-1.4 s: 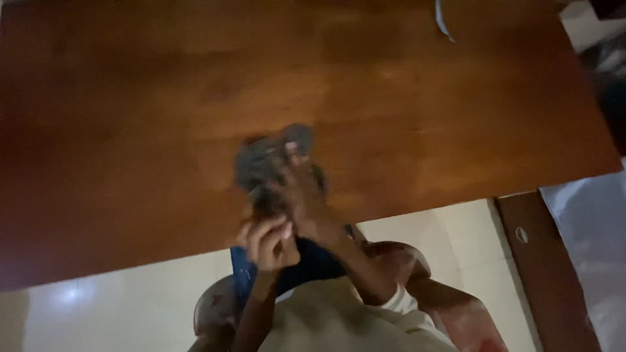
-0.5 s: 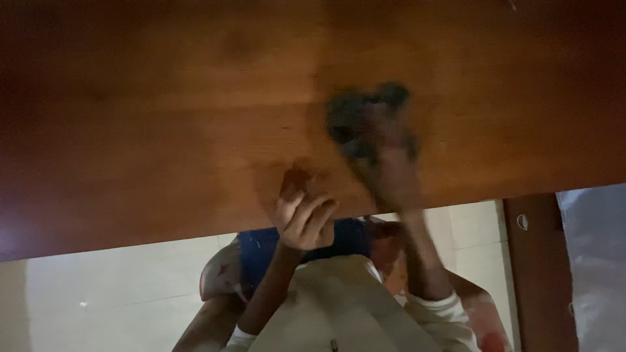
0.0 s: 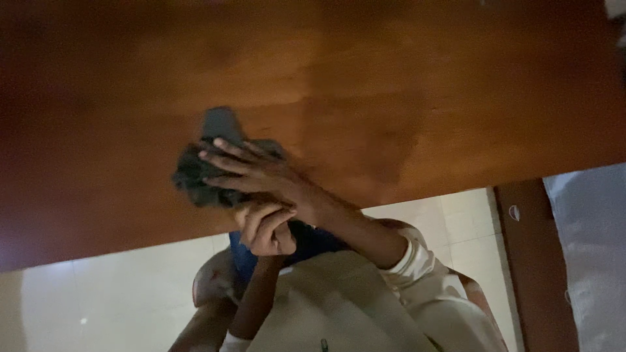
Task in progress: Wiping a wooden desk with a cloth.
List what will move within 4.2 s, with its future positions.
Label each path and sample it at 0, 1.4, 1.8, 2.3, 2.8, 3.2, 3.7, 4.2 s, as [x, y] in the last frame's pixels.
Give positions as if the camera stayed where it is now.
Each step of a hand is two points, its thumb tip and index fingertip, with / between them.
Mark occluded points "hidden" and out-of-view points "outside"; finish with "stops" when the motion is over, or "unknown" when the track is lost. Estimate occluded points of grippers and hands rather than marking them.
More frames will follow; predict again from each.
dark grey cloth: [225, 164] [284, 152] [470, 122] [275, 168] [273, 166] [275, 167] [323, 149] [324, 153]
left hand: [281, 215]/[290, 208] [278, 228]/[252, 185] [297, 201]/[277, 181] [292, 209]/[283, 189] [294, 207]/[284, 185] stops
right hand: [232, 197]/[206, 180] [284, 193]/[278, 152] [448, 134]/[470, 113] [277, 216]/[277, 195] [272, 216]/[267, 189] [276, 213]/[271, 193] [326, 178]/[313, 160] [322, 189]/[314, 152]

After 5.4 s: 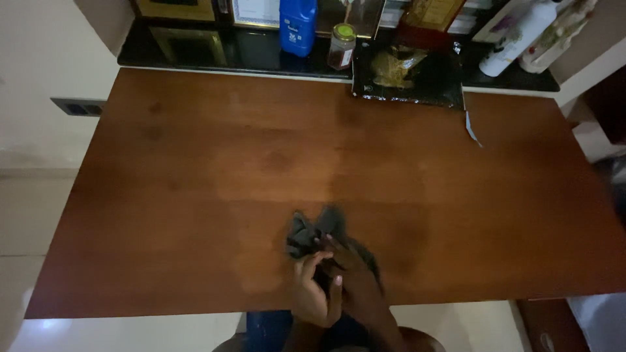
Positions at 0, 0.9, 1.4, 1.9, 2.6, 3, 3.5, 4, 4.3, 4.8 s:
dark grey cloth: [324, 242] [323, 241] [322, 241] [324, 241] [321, 241] [320, 241] [322, 241] [325, 241] [323, 242] [341, 228]
left hand: [339, 269]/[327, 253] [338, 269]/[326, 254] [331, 269]/[321, 253] [333, 272]/[322, 253] [329, 269]/[315, 250] [331, 271]/[316, 251] [332, 274]/[319, 253] stops
right hand: [323, 277]/[319, 257] [320, 279]/[318, 263] [316, 281]/[314, 257] [319, 279]/[314, 262] [319, 277]/[315, 259] [323, 278]/[317, 264] [324, 282]/[316, 262] [324, 287]/[317, 262] [323, 286]/[318, 264] [339, 268]/[332, 247]

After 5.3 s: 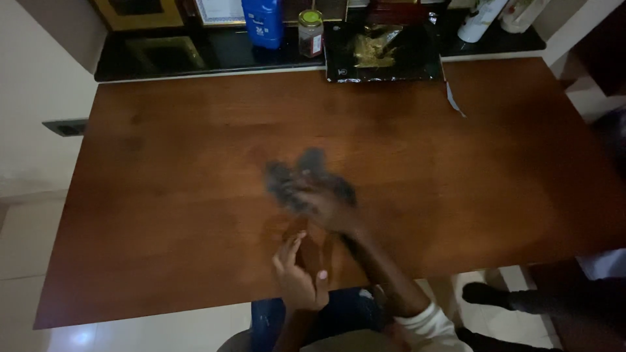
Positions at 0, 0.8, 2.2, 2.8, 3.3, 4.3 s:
dark grey cloth: [306, 186] [327, 244] [306, 173] [428, 169] [425, 195] [428, 196]
left hand: [325, 263]/[298, 235] [318, 273]/[305, 255] [330, 247]/[324, 231] [361, 242]/[354, 224] [367, 246]/[360, 229] [366, 262]/[361, 243]
right hand: [304, 208]/[290, 193] [329, 287]/[316, 260] [302, 203]/[288, 182] [409, 182]/[415, 154] [403, 214]/[413, 182] [408, 221]/[418, 181]

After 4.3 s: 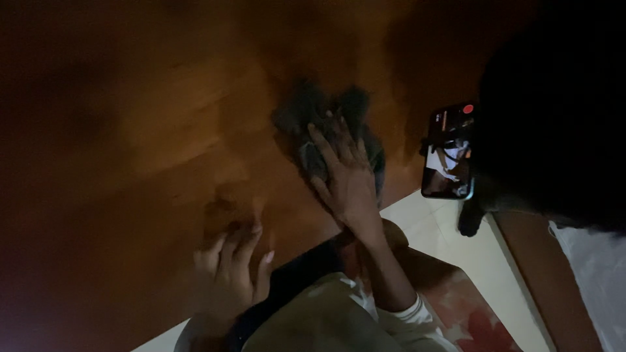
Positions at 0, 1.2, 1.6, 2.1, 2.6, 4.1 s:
dark grey cloth: [331, 140] [331, 133] [333, 135] [322, 147] [88, 290] [97, 283]
left hand: [268, 252]/[257, 230] [240, 237]/[235, 222] [241, 231]/[238, 216] [234, 238]/[230, 221] [158, 328]/[145, 292] [115, 328]/[116, 326]
right hand: [314, 177]/[313, 125] [310, 174]/[316, 122] [311, 174]/[315, 122] [291, 178]/[299, 132] [150, 304]/[136, 273] [173, 200]/[160, 153]

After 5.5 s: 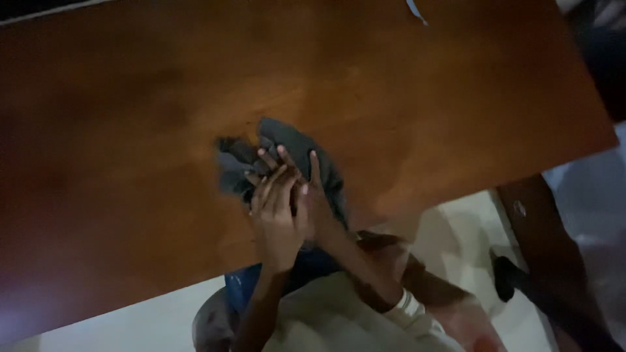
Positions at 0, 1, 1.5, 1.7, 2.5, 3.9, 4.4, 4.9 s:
dark grey cloth: [281, 171] [274, 202] [393, 172] [382, 177] [372, 173] [306, 202] [404, 159] [311, 181]
left hand: [304, 188]/[295, 174] [280, 244]/[251, 206] [285, 238]/[260, 207] [286, 240]/[262, 207] [290, 237]/[266, 208] [282, 246]/[268, 213] [293, 234]/[283, 212] [281, 263]/[254, 197]
right hand: [254, 203]/[248, 167] [265, 246]/[255, 210] [361, 179]/[388, 147] [338, 195]/[373, 151] [335, 181]/[370, 140] [279, 229]/[278, 193] [381, 172]/[400, 148] [278, 234]/[280, 177]

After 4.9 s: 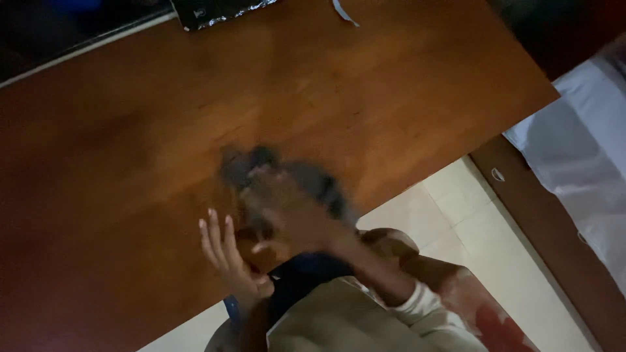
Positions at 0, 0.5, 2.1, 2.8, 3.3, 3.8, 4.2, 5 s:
dark grey cloth: [284, 191] [229, 237] hidden [212, 232] [241, 239] [272, 246] [114, 304] [231, 244]
left hand: [260, 273]/[227, 215] [247, 293]/[207, 240] unknown
right hand: [259, 248]/[253, 192] [223, 281]/[212, 238] [282, 240]/[267, 230] [280, 202]/[276, 204] [311, 227]/[293, 214] [258, 277]/[244, 256] [256, 269]/[245, 249] [280, 253]/[263, 239]

